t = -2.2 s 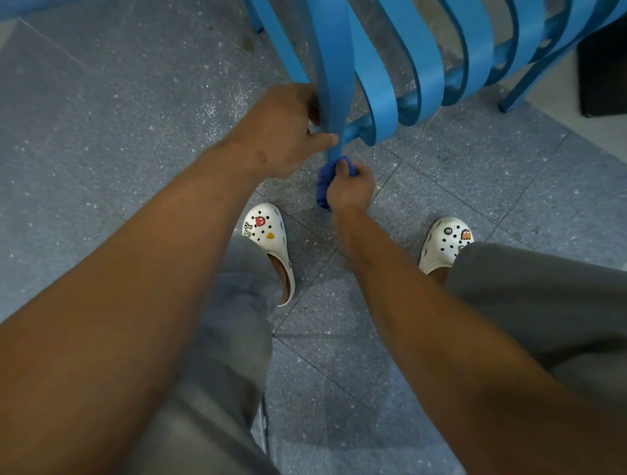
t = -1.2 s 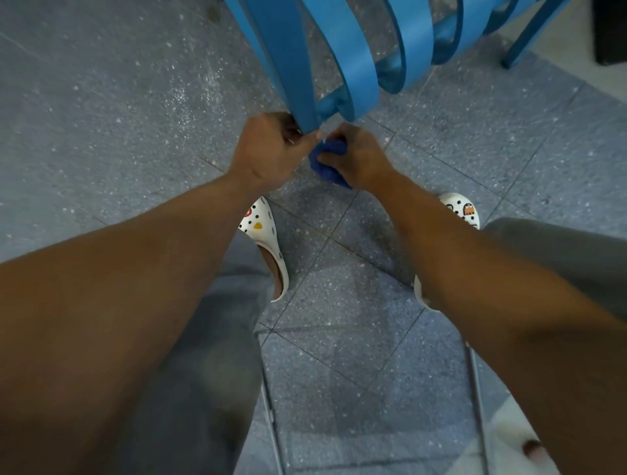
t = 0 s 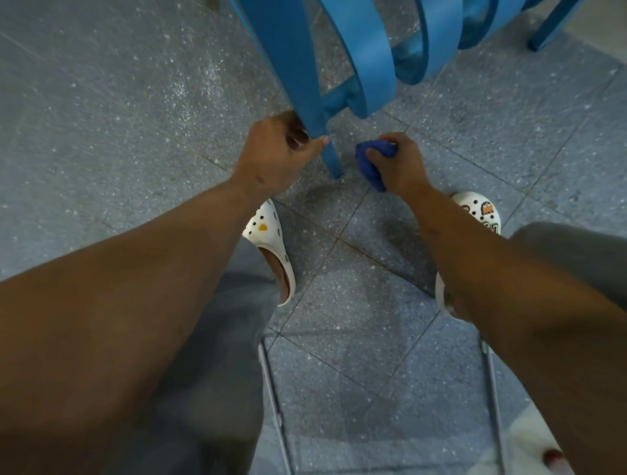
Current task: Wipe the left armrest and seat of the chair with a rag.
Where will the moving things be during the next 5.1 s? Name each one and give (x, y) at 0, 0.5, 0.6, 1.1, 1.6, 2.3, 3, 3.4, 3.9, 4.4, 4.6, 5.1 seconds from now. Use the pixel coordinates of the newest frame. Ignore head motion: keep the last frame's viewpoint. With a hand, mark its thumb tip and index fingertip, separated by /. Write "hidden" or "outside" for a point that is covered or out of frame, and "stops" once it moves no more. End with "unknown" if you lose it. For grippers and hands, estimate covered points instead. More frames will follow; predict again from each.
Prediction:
blue rag: (371, 163) (347, 188) (347, 188) (343, 185) (341, 177) (316, 154) (317, 107) (319, 91) (315, 106) (307, 47) (286, 47) outside
blue slatted armchair: (392, 20) (392, 20) (392, 20) (392, 20) (392, 20) (392, 20) (392, 20) (392, 20) (392, 20) (392, 20) outside outside
left hand: (326, 136)/(317, 131) (329, 137)/(314, 138) (331, 138)/(314, 138) (325, 139)/(314, 138) (312, 141)/(306, 138) (280, 103)/(290, 88) outside outside outside unknown
right hand: (368, 154)/(374, 153) (349, 178)/(349, 188) (352, 180)/(348, 186) (343, 180)/(335, 179) (346, 172)/(333, 174) (324, 132)/(329, 154) (319, 45)/(327, 38) (295, 36)/(308, 21) (298, 41)/(310, 35) outside outside unknown

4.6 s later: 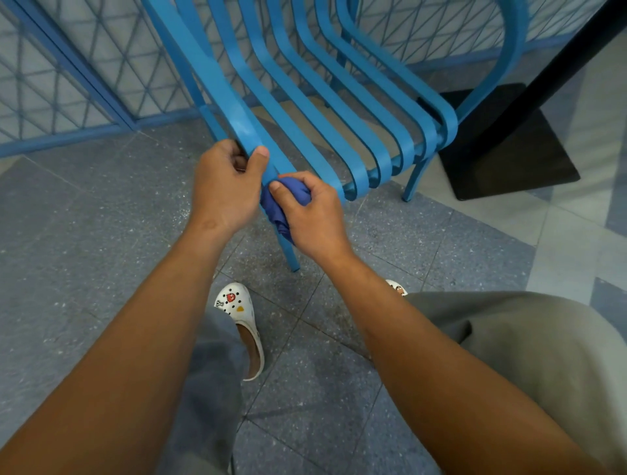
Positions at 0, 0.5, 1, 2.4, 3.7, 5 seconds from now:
blue rag: (282, 202) (377, 154) (415, 142) (416, 192) (425, 171) (409, 180)
blue slatted armchair: (318, 93) (303, 101) (291, 104) (300, 111) (310, 117) (310, 117)
left hand: (260, 143)/(262, 153) (225, 136)/(234, 148) (217, 123)/(187, 103) (314, 143)/(310, 151) (410, 121)/(419, 119) (409, 138)/(409, 143)
right hand: (276, 184)/(277, 186) (366, 135)/(367, 133) (409, 128)/(414, 120) (402, 185)/(405, 182) (408, 162)/(419, 160) (392, 174)/(411, 160)

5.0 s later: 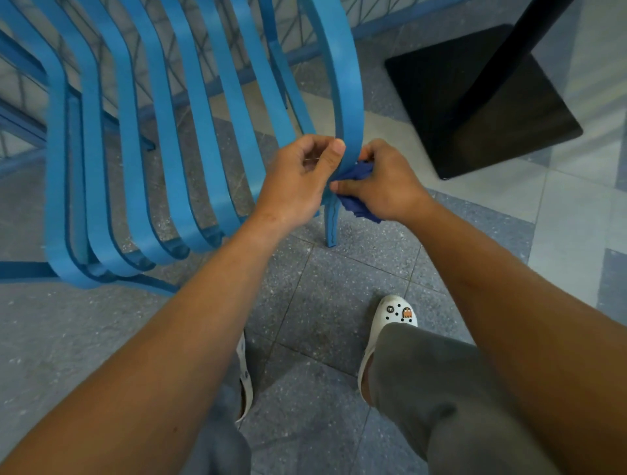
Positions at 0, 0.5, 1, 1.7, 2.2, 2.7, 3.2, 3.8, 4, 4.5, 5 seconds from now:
blue rag: (355, 190) (349, 202) (354, 196) (351, 202) (346, 201) (339, 211) (334, 225) (336, 226) (342, 217) (340, 219) (339, 226)
left hand: (338, 142)/(339, 149) (337, 153)/(339, 143) (332, 165)/(339, 143) (317, 187)/(329, 152) (303, 196)/(317, 166) (313, 208)/(292, 150) (311, 212)/(304, 163) (302, 211)/(316, 192) (301, 211)/(313, 189) (296, 212)/(304, 193) (299, 211)/(303, 193)
right hand: (331, 187)/(356, 163) (334, 193)/(352, 184) (335, 192)/(354, 178) (339, 195)/(348, 187) (327, 197)/(341, 186) (325, 209)/(337, 200) (324, 220)/(336, 214) (326, 220)/(335, 216) (334, 209)/(344, 208) (330, 212)/(339, 207) (329, 220)/(337, 215)

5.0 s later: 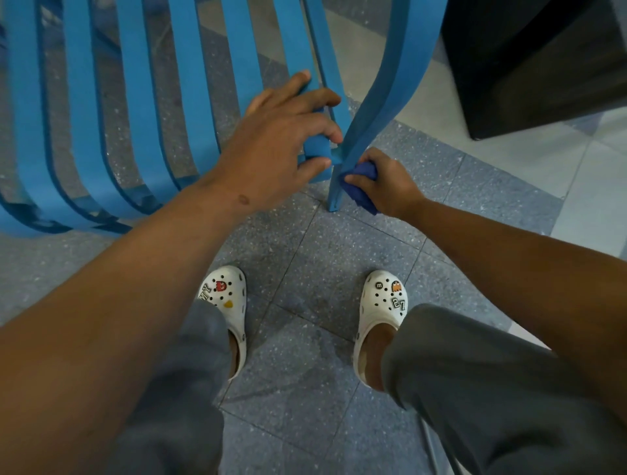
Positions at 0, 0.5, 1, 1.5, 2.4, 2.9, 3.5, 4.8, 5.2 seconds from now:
blue rag: (360, 185) (350, 196) (345, 205) (344, 204) (342, 217) (358, 186) (338, 218) (459, 66) (428, 10)
left hand: (325, 162)/(333, 139) (329, 161)/(333, 139) (330, 162)/(334, 138) (331, 162)/(335, 140) (330, 163)/(335, 141) (327, 160)/(335, 139) (330, 162)/(339, 139) (393, 77)/(408, 10) (385, 10)/outside
right hand: (349, 176)/(359, 171) (342, 187)/(350, 184) (335, 193)/(346, 192) (335, 195)/(345, 196) (333, 209)/(340, 205) (351, 175)/(361, 173) (330, 208)/(339, 205) (430, 4)/outside outside

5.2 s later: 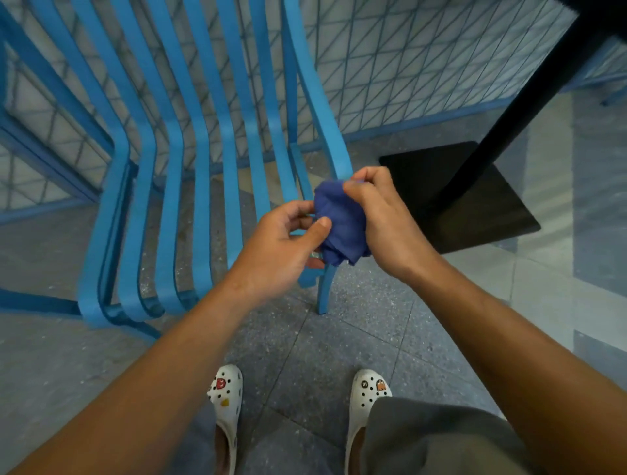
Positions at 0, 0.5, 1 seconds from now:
blue rag: (341, 221) (411, 161) outside
left hand: (326, 220)/(329, 212) (384, 158)/(379, 154) outside
right hand: (344, 183)/(348, 188) (416, 148)/(416, 120) outside

